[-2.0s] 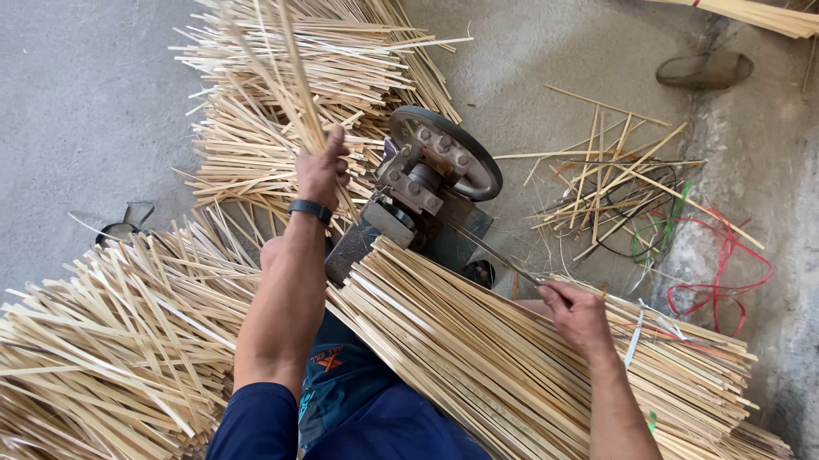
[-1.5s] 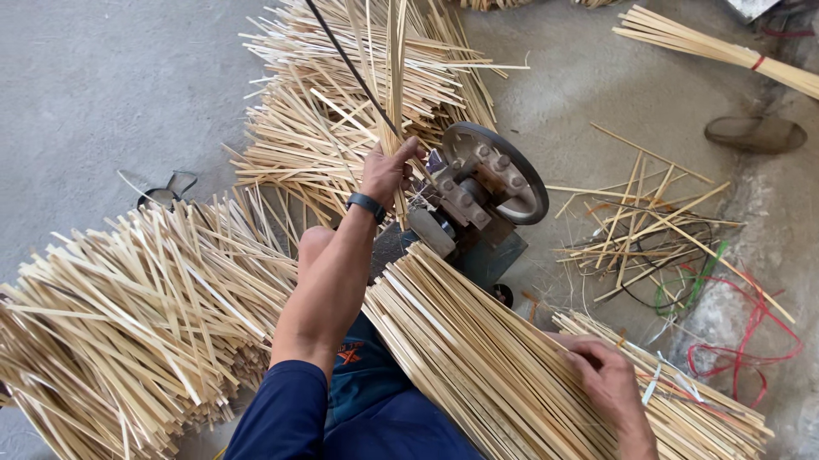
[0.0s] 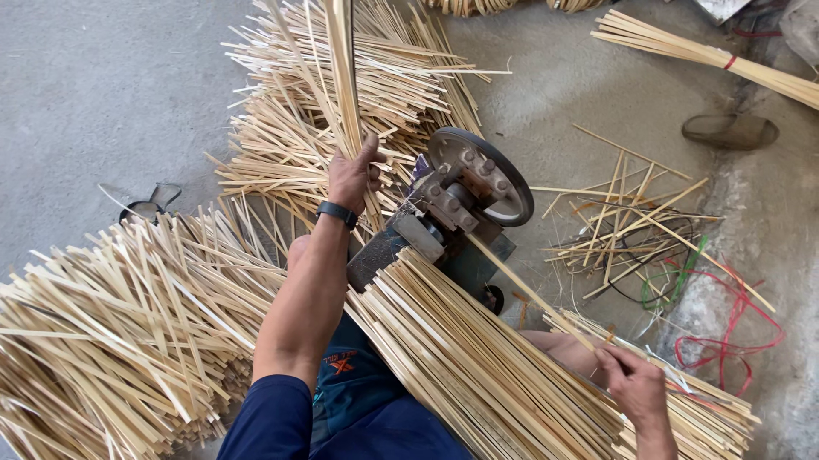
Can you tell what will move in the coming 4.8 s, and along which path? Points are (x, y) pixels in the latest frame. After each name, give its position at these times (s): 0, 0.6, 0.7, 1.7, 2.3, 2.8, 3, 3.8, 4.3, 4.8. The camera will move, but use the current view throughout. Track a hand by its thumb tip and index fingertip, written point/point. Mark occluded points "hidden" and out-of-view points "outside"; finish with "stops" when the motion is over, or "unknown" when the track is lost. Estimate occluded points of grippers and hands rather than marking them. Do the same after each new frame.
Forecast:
handful of thin bamboo strips: (348, 109) (377, 127) (375, 125) (377, 128) (340, 116) (385, 125) (361, 124) (339, 123) (367, 128) (378, 133)
left hand: (372, 137)/(368, 146) (400, 154)/(398, 159) (400, 153)/(398, 158) (401, 163)/(393, 164) (367, 141)/(364, 151) (407, 162)/(400, 161) (385, 152)/(380, 150) (363, 148)/(356, 151) (401, 171)/(389, 164) (401, 168)/(398, 164)
right hand: (600, 352)/(599, 343) (549, 360)/(547, 349) (554, 355)/(549, 349) (534, 349)/(548, 350) (582, 352)/(579, 343) (529, 354)/(528, 347) (537, 361)/(539, 349) (559, 369)/(562, 360) (560, 335)/(566, 322) (545, 357)/(544, 361)

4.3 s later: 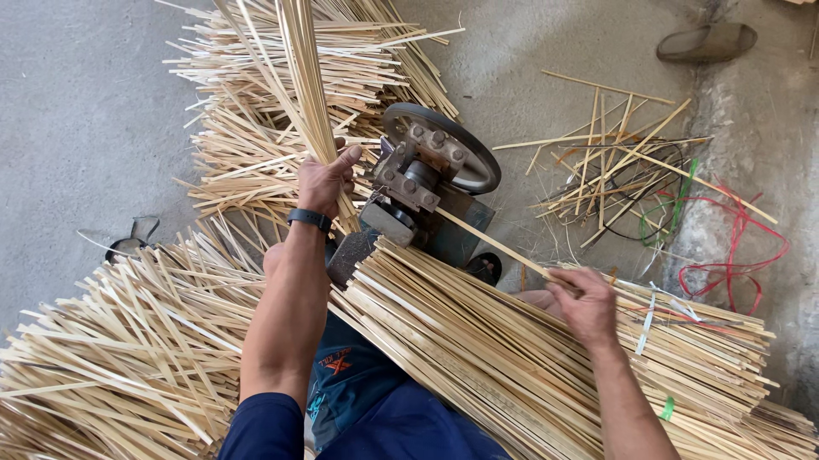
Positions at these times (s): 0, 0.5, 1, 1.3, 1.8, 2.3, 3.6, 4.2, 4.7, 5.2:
large bundle of bamboo strips: (484, 355) (484, 355) (484, 355) (484, 355) (484, 355) (484, 355) (431, 324) (462, 328) (475, 330) (474, 354)
handful of thin bamboo strips: (311, 109) (324, 112) (318, 114) (317, 114) (284, 108) (309, 95) hidden hidden hidden hidden
left hand: (356, 148)/(345, 142) (356, 144)/(353, 141) (349, 143)/(345, 136) (349, 144)/(345, 137) (318, 128)/(322, 137) (354, 134)/(350, 138) (367, 358)/(388, 362) (404, 333)/(423, 328) (424, 344)/(445, 333) (392, 329)/(400, 319)
right hand: (549, 285)/(553, 270) (540, 308)/(540, 312) (539, 310)/(536, 302) (537, 313)/(539, 296) (518, 264)/(518, 259) (501, 268)/(504, 261) (472, 280)/(469, 275) (489, 319)/(463, 300) (504, 321)/(486, 282) (491, 288)/(489, 291)

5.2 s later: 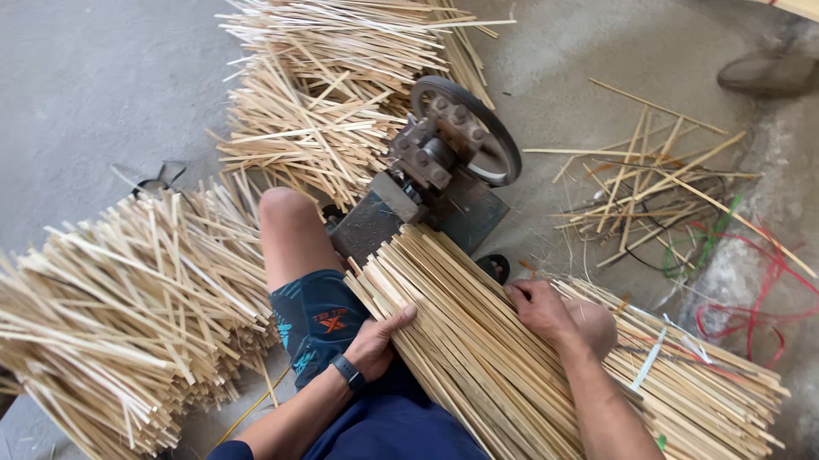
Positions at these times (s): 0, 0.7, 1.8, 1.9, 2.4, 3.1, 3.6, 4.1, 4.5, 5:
bunch of pale and dark bamboo strips: hidden hidden (339, 77) (321, 62) (327, 56) (326, 60) (322, 60) (345, 62) (313, 59) (353, 64)
left hand: (408, 310)/(415, 304) (393, 338)/(392, 345) (371, 95)/(380, 94) (364, 93)/(375, 91) (342, 80)/(357, 84) (342, 75)/(361, 86) (345, 80)/(361, 89) (361, 83)/(375, 95) (329, 78)/(352, 90) (371, 88)/(383, 100)
right hand: (510, 288)/(507, 292) (531, 306)/(526, 300) (520, 282)/(529, 275) (530, 291)/(535, 285) (531, 260)/(539, 238) (562, 301)/(563, 291) (560, 274)/(563, 261) (539, 297)/(540, 286) (560, 274)/(563, 261) (531, 298)/(535, 289)

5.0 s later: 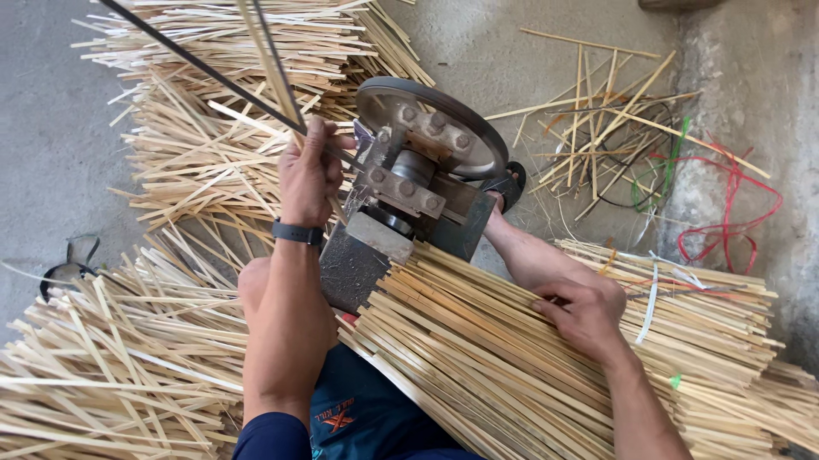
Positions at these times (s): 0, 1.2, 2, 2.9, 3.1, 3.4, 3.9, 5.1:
bunch of pale and dark bamboo strips: (284, 96) (259, 102) (275, 97) (260, 101) (214, 111) (237, 105) (244, 104) (222, 108)
left hand: (314, 121)/(332, 130) (283, 116)/(308, 128) (297, 117)/(317, 130) (286, 117)/(307, 132) (246, 117)/(276, 130) (273, 120)/(289, 131) (303, 130)/(303, 123) (248, 116)/(273, 122)
right hand: (536, 305)/(535, 293) (578, 286)/(574, 272) (564, 298)/(558, 289) (572, 301)/(569, 291) (578, 280)/(581, 274) (574, 276)/(577, 270) (567, 274)/(572, 266) (555, 320)/(551, 311)

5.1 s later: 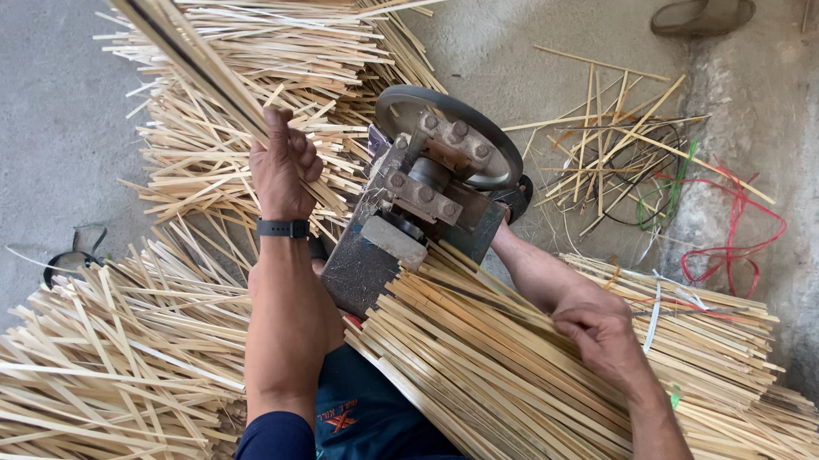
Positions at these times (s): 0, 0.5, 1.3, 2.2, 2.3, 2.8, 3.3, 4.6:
bunch of pale and dark bamboo strips: (241, 105) (261, 103) (294, 104) (287, 99) (288, 101) (229, 105) (283, 97) (268, 95)
left hand: (266, 115)/(288, 121) (296, 113)/(306, 126) (334, 123)/(340, 131) (324, 118)/(332, 128) (324, 116)/(335, 128) (272, 115)/(294, 122) (325, 119)/(331, 123) (319, 125)/(319, 125)
right hand: (557, 328)/(553, 320) (596, 315)/(592, 303) (544, 329)/(540, 325) (540, 316)/(543, 300) (545, 322)/(543, 311) (578, 297)/(580, 284) (551, 328)/(549, 317) (551, 288)/(554, 265)

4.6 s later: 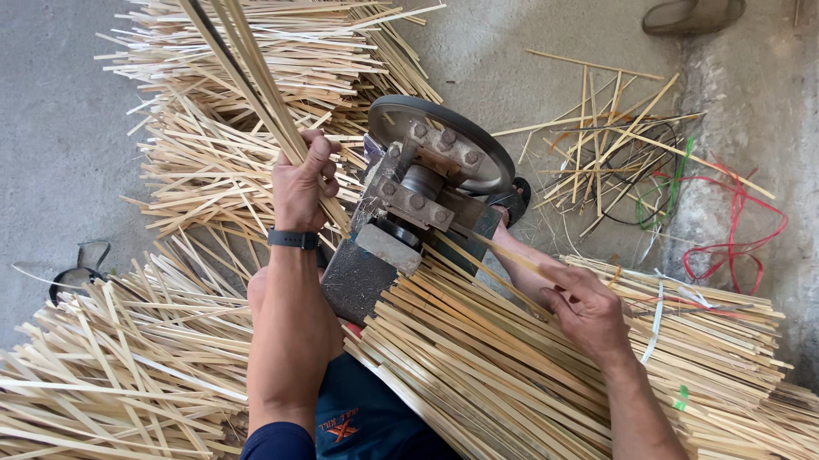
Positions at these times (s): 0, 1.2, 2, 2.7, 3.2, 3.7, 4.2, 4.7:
bunch of pale and dark bamboo strips: (269, 109) (285, 107) (255, 103) (277, 105) (258, 100) (277, 105) (261, 104) (253, 105)
left hand: (319, 137)/(319, 137) (324, 130)/(325, 130) (296, 126)/(303, 137) (315, 129)/(318, 135) (296, 128)/(308, 141) (325, 131)/(323, 131) (304, 128)/(304, 130) (298, 132)/(300, 137)
right hand: (551, 292)/(554, 269) (541, 321)/(543, 308) (538, 280)/(535, 268) (558, 321)/(552, 316) (536, 278)/(537, 267) (546, 332)/(543, 326) (543, 341)/(538, 331) (550, 283)/(545, 272)

